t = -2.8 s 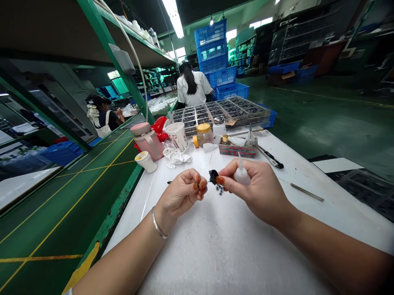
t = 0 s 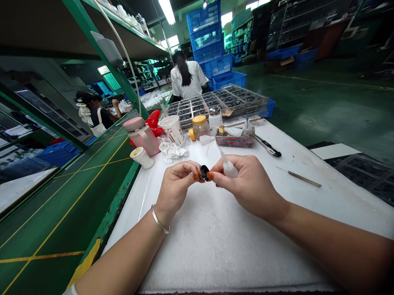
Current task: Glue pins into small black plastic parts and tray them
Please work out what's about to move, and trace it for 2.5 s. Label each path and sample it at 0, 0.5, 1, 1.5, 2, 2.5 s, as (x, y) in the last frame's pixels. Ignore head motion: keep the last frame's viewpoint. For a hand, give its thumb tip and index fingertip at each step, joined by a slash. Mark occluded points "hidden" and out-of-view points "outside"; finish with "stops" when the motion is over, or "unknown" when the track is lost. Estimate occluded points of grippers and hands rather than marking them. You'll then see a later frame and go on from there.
left hand: (202, 173)/(200, 176) (201, 172)/(199, 172) (202, 173)/(198, 172) (203, 172)/(197, 174) (202, 171)/(199, 170) (212, 180)/(208, 164)

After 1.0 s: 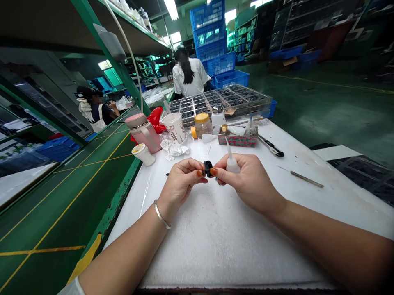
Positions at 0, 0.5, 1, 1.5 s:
left hand: (205, 171)/(201, 170) (207, 169)/(201, 171) (206, 169)/(203, 168) (215, 178)/(211, 162)

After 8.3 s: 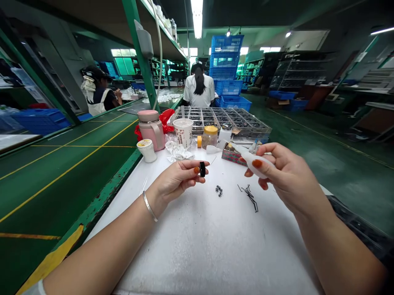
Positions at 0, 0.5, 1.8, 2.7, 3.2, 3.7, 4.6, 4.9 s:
white glue bottle: (259, 164) (254, 171) (235, 185) (238, 179) (247, 171) (257, 162) (250, 166) (251, 166)
small black plastic part: (203, 169) (204, 168) (217, 183) (213, 181) (214, 185) (215, 188) stops
left hand: (204, 171)/(208, 165) (203, 173)/(206, 159) (218, 188)/(218, 182) (216, 189)/(215, 182) unknown
right hand: (253, 160)/(254, 154) (244, 179)/(250, 176) (231, 188)/(233, 188) (225, 185)/(232, 184) unknown

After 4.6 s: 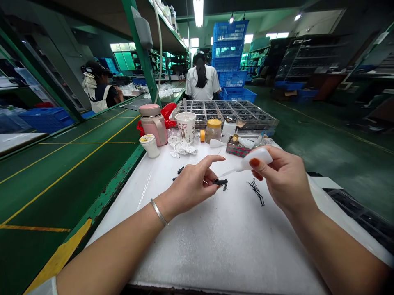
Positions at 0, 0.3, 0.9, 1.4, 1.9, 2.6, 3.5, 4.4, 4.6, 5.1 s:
white glue bottle: (256, 159) (258, 158) (246, 164) (234, 175) (245, 169) (242, 166) (263, 154) stops
small black plastic part: (220, 182) (220, 182) (220, 180) (220, 189) (224, 175) (218, 171) stops
left hand: (217, 186)/(225, 161) (217, 186)/(225, 161) (223, 184)/(218, 147) (223, 183)/(222, 156) (223, 180)/(222, 177) (222, 177)/(216, 175) (217, 175)/(218, 173) stops
right hand: (248, 159)/(248, 162) (250, 158)/(248, 159) (234, 166)/(236, 167) (221, 187)/(225, 182) (224, 175)/(229, 174) (232, 164)/(226, 159) (254, 155)/(254, 152) stops

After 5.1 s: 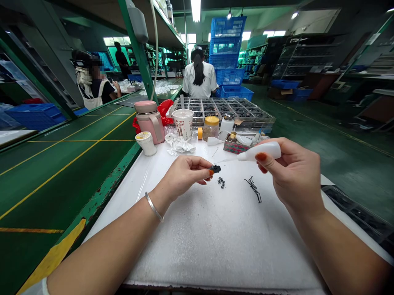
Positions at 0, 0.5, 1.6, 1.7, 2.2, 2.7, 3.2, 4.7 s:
white glue bottle: (263, 152) (265, 150) (263, 158) (260, 159) (255, 165) (250, 173) (247, 174) (245, 173)
small black plastic part: (215, 169) (216, 169) (239, 159) (236, 161) (231, 170) (225, 177) (223, 179) (221, 179)
tiny black pin: hidden hidden hidden hidden (213, 167) (215, 168) (218, 170) (218, 174)
left hand: (215, 173)/(216, 171) (215, 173)/(216, 171) (223, 187)/(227, 188) (222, 187)/(226, 190) (216, 164)/(211, 166) (218, 166)/(216, 167) (220, 169)/(218, 168) (221, 170)/(219, 169)
right hand: (254, 152)/(254, 151) (258, 150)/(257, 149) (241, 154)/(246, 169) (238, 156)/(243, 170) (232, 167)/(237, 178) (226, 174)/(232, 186) (223, 175)/(232, 188) (222, 175)/(230, 187)

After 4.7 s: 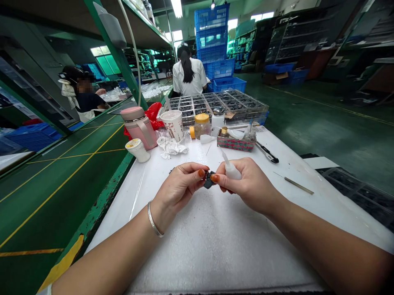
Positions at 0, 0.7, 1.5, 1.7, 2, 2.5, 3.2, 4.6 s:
white glue bottle: (232, 171) (232, 172) (230, 173) (228, 176) (230, 179) (225, 194) (224, 195) (221, 186)
small black plastic part: (209, 180) (208, 180) (210, 183) (209, 183) (209, 191) (208, 204) (207, 208) (206, 196)
left hand: (208, 171)/(207, 169) (208, 170)/(207, 169) (210, 175)/(209, 175) (210, 175)/(209, 176) (207, 184)/(205, 179) (205, 200)/(199, 195) (204, 201)/(197, 196) (207, 187)/(200, 187)
right hand: (208, 177)/(219, 187) (209, 178)/(220, 188) (211, 181)/(219, 190) (212, 181)/(222, 191) (209, 190)/(223, 196) (218, 200)/(212, 209) (214, 204)/(217, 216) (216, 193)/(224, 203)

